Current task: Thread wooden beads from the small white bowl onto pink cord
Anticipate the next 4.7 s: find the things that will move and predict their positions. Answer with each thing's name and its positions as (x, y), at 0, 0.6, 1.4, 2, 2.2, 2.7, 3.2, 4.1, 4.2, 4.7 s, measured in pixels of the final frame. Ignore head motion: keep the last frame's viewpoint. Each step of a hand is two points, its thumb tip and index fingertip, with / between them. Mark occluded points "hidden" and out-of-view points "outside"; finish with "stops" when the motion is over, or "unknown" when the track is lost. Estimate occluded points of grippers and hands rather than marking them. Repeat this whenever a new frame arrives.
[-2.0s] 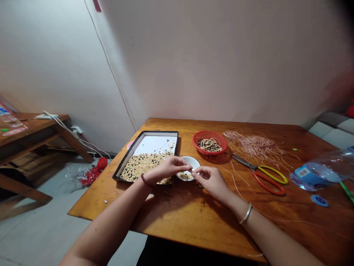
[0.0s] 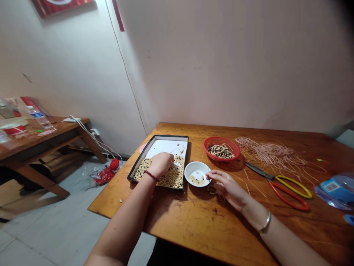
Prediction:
left hand: (171, 162)/(171, 163) (176, 164)/(174, 164) (184, 156)/(183, 157) (203, 175)/(200, 169) (203, 175)/(199, 169) (203, 176)/(199, 170) (203, 178)/(200, 171) (203, 174)/(203, 175) (203, 175)/(203, 177) (206, 178)/(206, 180)
right hand: (208, 173)/(207, 176) (207, 174)/(207, 177) (208, 172)/(207, 175) (210, 182)/(214, 186) (211, 184)/(214, 188) (211, 184)/(216, 189) (212, 185)/(216, 190) (209, 186)/(213, 190) (209, 185)/(212, 190) (204, 180)/(208, 186)

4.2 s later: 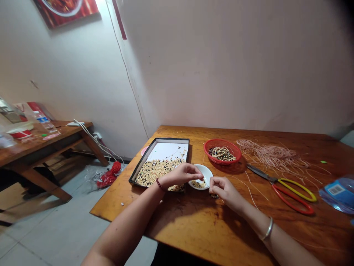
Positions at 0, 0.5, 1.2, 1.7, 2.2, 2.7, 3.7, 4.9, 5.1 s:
left hand: (204, 178)/(204, 180) (207, 181)/(207, 184) (211, 183)/(211, 186) (210, 176)/(208, 179) (211, 179)/(211, 182) (214, 183)/(212, 185) (206, 172)/(205, 173) (208, 171)/(208, 169) (209, 173)/(208, 174)
right hand: (210, 189)/(214, 193) (205, 184)/(209, 190) (221, 168)/(222, 177) (214, 171)/(211, 179) (218, 170)/(214, 171) (216, 171)/(212, 172) (213, 171)/(219, 174) (210, 173)/(210, 182) (210, 173)/(209, 181)

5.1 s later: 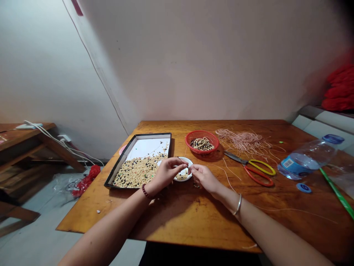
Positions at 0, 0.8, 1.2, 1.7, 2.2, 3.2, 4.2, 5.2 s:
left hand: (188, 166)/(187, 167) (188, 167)/(187, 166) (183, 163)/(183, 165) (182, 160)/(181, 162) (187, 165)/(187, 166) (185, 165)/(185, 165) (185, 164)/(183, 165) (180, 157)/(178, 160)
right hand: (189, 165)/(189, 173) (187, 167)/(185, 171) (188, 167)/(188, 173) (192, 166)/(192, 173) (194, 161)/(186, 167) (190, 166)/(189, 170) (192, 164)/(193, 173) (193, 162)/(192, 170)

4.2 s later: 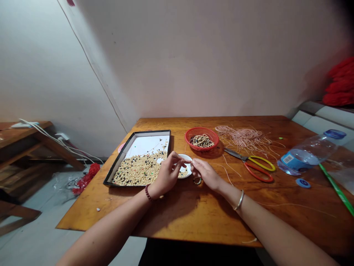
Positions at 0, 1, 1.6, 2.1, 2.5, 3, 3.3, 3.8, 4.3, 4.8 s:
left hand: (184, 161)/(182, 163) (179, 154)/(177, 158) (177, 151)/(175, 154) (175, 149)/(172, 152) (171, 147)/(168, 149) (170, 147)/(168, 150) (169, 147)/(167, 150) (161, 144)/(161, 147) (174, 150)/(172, 153) (183, 156)/(179, 159)

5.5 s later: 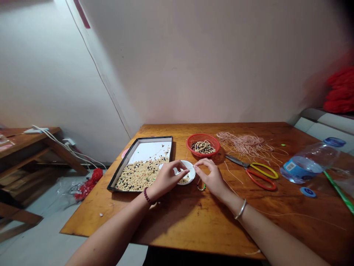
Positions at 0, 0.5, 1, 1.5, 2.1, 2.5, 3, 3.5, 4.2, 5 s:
left hand: (189, 171)/(187, 172) (191, 172)/(192, 172) (191, 171)/(191, 175) (186, 167)/(186, 170) (175, 159)/(174, 161) (173, 157)/(172, 159) (190, 171)/(187, 174) (194, 178)/(193, 182) (190, 172)/(187, 178) (179, 160)/(177, 162)
right hand: (195, 166)/(195, 168) (193, 168)/(194, 170) (195, 166)/(196, 169) (195, 168)/(193, 169) (199, 163)/(198, 164) (201, 164)/(199, 164) (198, 167)/(192, 162) (192, 171)/(190, 173) (195, 169)/(193, 176) (197, 166)/(195, 172)

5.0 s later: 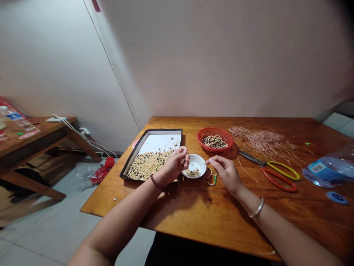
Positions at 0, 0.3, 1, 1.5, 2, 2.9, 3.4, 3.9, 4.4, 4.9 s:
left hand: (190, 152)/(187, 154) (205, 166)/(204, 167) (197, 155)/(192, 161) (192, 151)/(188, 157) (201, 162)/(198, 166) (204, 173)/(199, 174) (197, 159)/(199, 165) (199, 159)/(198, 157) (159, 158)/(161, 159) (161, 159)/(161, 159)
right hand: (210, 159)/(206, 165) (206, 163)/(203, 168) (215, 158)/(212, 164) (214, 159)/(213, 168) (208, 162)/(207, 169) (202, 167)/(202, 177) (208, 158)/(209, 167) (199, 166)/(201, 170) stops

